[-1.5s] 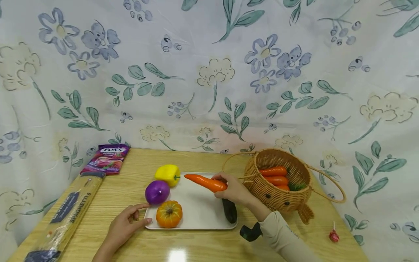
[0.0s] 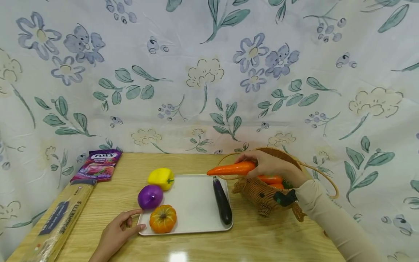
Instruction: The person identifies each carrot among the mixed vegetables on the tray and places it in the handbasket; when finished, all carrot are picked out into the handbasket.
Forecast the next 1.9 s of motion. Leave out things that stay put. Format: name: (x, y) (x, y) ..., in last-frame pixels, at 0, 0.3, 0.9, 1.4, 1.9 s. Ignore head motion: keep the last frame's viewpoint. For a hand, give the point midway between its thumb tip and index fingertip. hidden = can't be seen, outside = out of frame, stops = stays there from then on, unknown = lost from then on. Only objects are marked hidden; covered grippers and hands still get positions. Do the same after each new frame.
orange carrot: (234, 170) (245, 166) (264, 162) (273, 159) hidden
right hand: (236, 170) (248, 166) (269, 164) (278, 161) unknown

